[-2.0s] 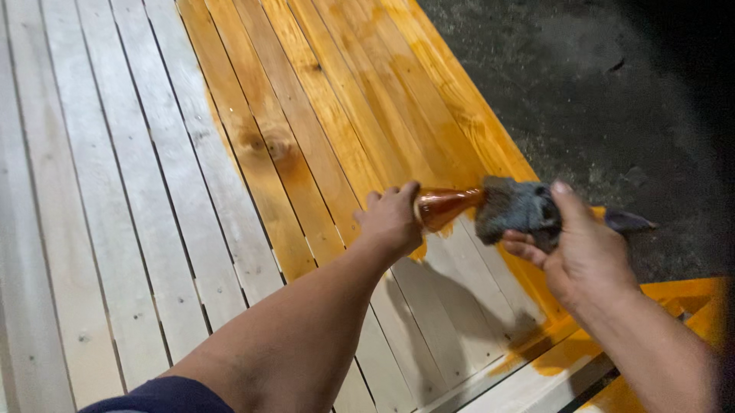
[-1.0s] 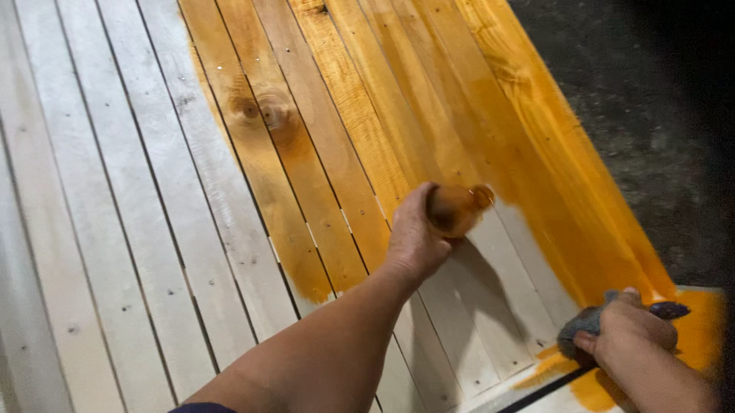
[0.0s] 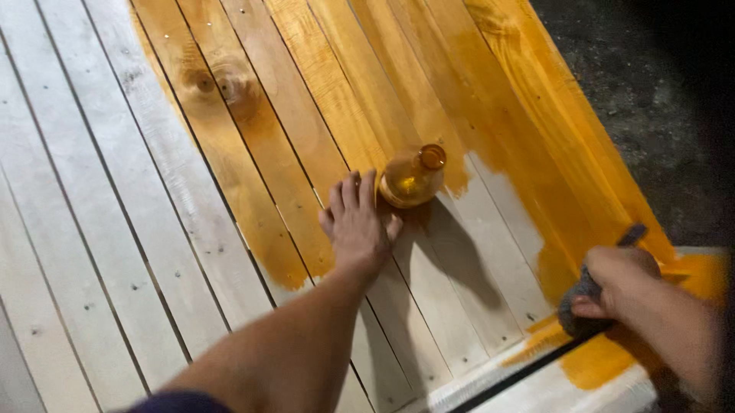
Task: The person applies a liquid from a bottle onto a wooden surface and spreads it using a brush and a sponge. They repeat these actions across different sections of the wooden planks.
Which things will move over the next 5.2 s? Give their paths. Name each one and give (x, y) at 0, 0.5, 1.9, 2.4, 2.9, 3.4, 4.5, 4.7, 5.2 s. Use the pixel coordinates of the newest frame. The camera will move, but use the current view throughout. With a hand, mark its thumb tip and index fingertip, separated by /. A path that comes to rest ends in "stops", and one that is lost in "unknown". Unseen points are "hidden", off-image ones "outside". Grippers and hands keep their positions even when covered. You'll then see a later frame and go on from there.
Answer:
paintbrush wrapped in gray cloth: (589, 298) (512, 127) (567, 229) (626, 269) (599, 308) (561, 309) (518, 251) (480, 139) (572, 292)
left hand: (397, 225)/(369, 175) (410, 228)/(377, 190) (413, 226)/(381, 190) (413, 227)/(381, 190) (411, 231)/(380, 197) stops
right hand: (594, 262)/(605, 266) (528, 98)/(523, 109) (567, 203)/(561, 210) (581, 257)/(590, 270) (593, 276)/(589, 295) (536, 277)/(537, 284) (493, 228)/(500, 234) (462, 128)/(458, 135) (582, 260)/(578, 268)

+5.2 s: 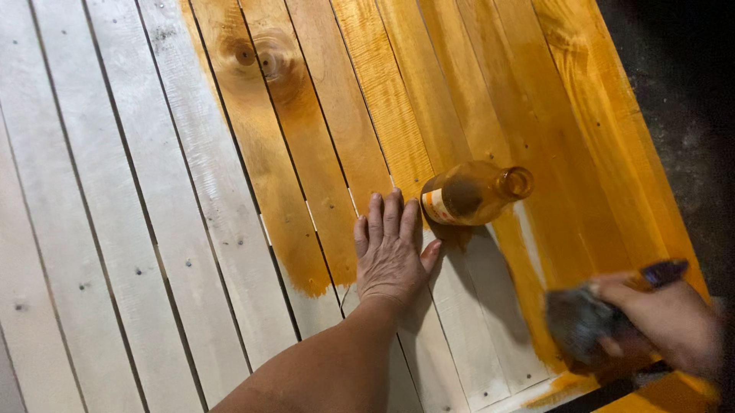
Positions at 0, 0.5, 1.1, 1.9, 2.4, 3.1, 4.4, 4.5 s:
paintbrush wrapped in gray cloth: (594, 318) (555, 228) (560, 206) (537, 219) (547, 241) (561, 243) (599, 294) (597, 318)
right hand: (611, 288)/(604, 294) (562, 200)/(560, 205) (585, 189)/(563, 198) (549, 193)/(554, 198) (581, 222)/(568, 229) (579, 214)/(579, 218) (598, 265)/(596, 281) (608, 282)/(603, 298)

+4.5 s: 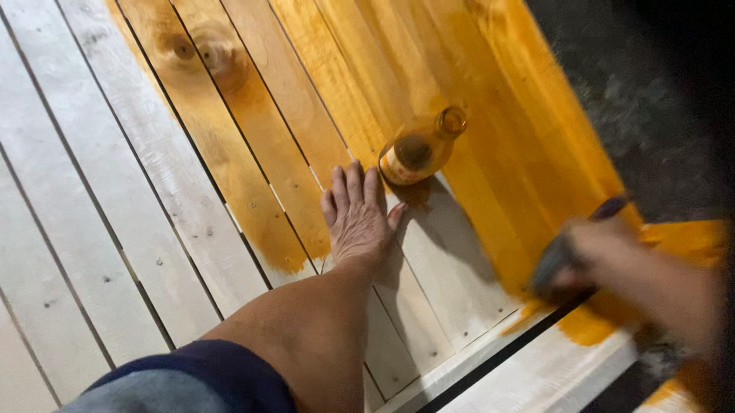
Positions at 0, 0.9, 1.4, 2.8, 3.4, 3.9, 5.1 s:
amber glass bottle of wood stain: (419, 148) (417, 153) (422, 188) (394, 201) (422, 218) (400, 229) (403, 221)
paintbrush wrapped in gray cloth: (562, 259) (528, 229) (602, 186) (539, 211) (461, 312) (425, 333) (498, 316)
left hand: (406, 204)/(370, 166) (441, 184)/(388, 138) (419, 223)/(400, 160) (422, 237)/(386, 169) (436, 259)/(410, 193) (414, 263)/(388, 199) (419, 264)/(393, 195)
right hand: (565, 224)/(564, 241) (529, 223)/(526, 217) (682, 165)/(638, 162) (564, 173)/(548, 192) (456, 311)/(469, 297) (414, 335)/(427, 333) (481, 287)/(486, 299)

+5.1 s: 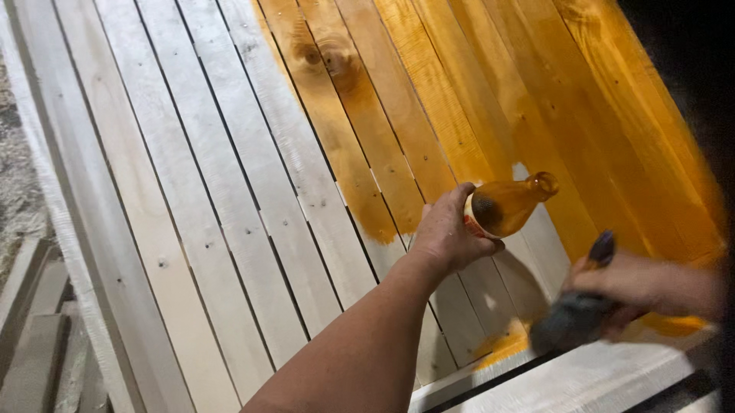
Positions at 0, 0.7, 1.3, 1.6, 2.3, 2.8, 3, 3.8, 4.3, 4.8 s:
amber glass bottle of wood stain: (503, 206) (513, 208) (509, 200) (500, 198) (490, 185) (490, 170) (512, 161) (567, 213) (577, 220) (586, 220)
paintbrush wrapped in gray cloth: (578, 313) (593, 301) (552, 307) (614, 273) (603, 206) (606, 199) (639, 191) (679, 316) (692, 310) outside
left hand: (502, 254)/(474, 190) (510, 256)/(480, 190) (509, 248)/(477, 184) (499, 245)/(471, 184) (475, 235)/(452, 174) (472, 186)/(453, 148) (484, 165)/(483, 120) (554, 270)/(530, 192) (562, 275)/(541, 197) (570, 276)/(548, 195)
right hand: (558, 283)/(563, 296) (587, 270)/(602, 263) (541, 272)/(548, 285) (603, 261)/(617, 266) (651, 173)/(626, 193) (677, 167)/(652, 182) (712, 157)/(676, 176) (676, 275)/(683, 282) (681, 265)/(689, 273) outside

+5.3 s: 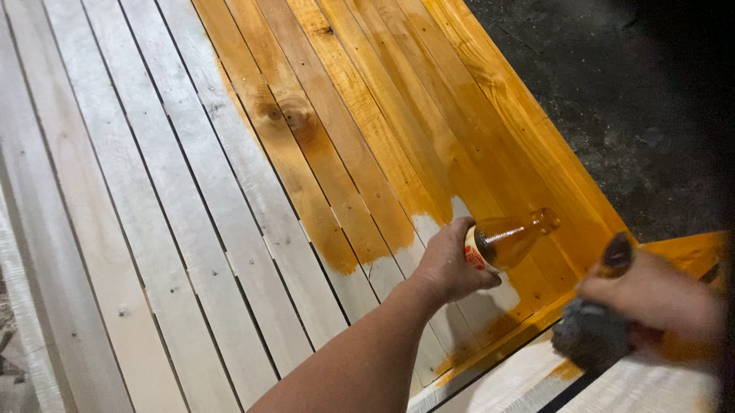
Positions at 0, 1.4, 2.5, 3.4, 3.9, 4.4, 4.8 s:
amber glass bottle of wood stain: (503, 241) (498, 239) (477, 236) (446, 240) (453, 245) (449, 244) (452, 215)
paintbrush wrapped in gray cloth: (597, 321) (611, 246) (586, 305) (564, 317) (603, 311) (558, 278) (549, 233)
left hand: (502, 285)/(475, 226) (500, 282)/(473, 222) (475, 279)/(447, 220) (448, 282)/(419, 224) (451, 289)/(427, 232) (442, 289)/(420, 228) (435, 231)/(431, 193)
right hand: (596, 279)/(609, 281) (609, 245)/(618, 245) (574, 311)/(576, 309) (548, 321)/(555, 314) (567, 336)/(571, 330) (584, 249)/(578, 271) (595, 213)/(578, 224)

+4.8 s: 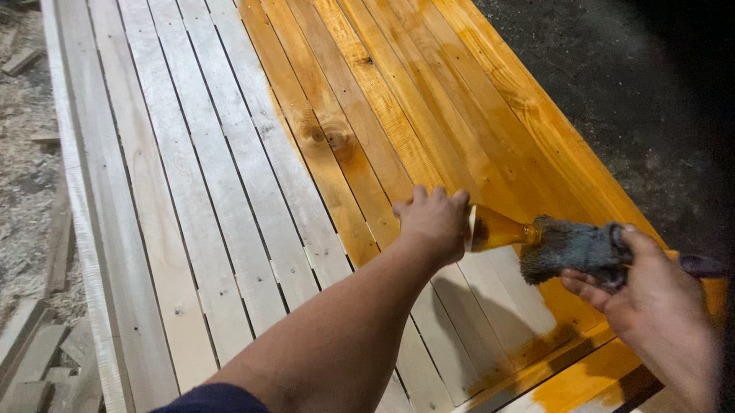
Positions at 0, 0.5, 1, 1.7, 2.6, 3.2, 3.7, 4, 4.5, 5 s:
amber glass bottle of wood stain: (482, 228) (473, 221) (455, 230) (439, 248) (450, 245) (447, 247) stops
paintbrush wrapped in gray cloth: (583, 252) (564, 244) (547, 245) (515, 262) (553, 305) (521, 265) (549, 290) (501, 197) (547, 296) (515, 218)
left hand: (464, 244)/(463, 206) (456, 226)/(457, 196) (457, 266)/(430, 215) (428, 284)/(411, 228) (443, 274)/(415, 228) (440, 278)/(414, 229) (441, 277)/(413, 230) (441, 282)/(413, 233) (441, 278)/(413, 230) (439, 285)/(412, 234)
right hand: (633, 234)/(616, 245) (597, 220)/(585, 232) (565, 220)/(563, 234) (519, 243)/(521, 252) (531, 283)/(534, 292) (511, 242)/(512, 255) (543, 264)/(545, 271) (506, 177)/(507, 186) (544, 268)/(546, 275) (524, 198)/(521, 208)

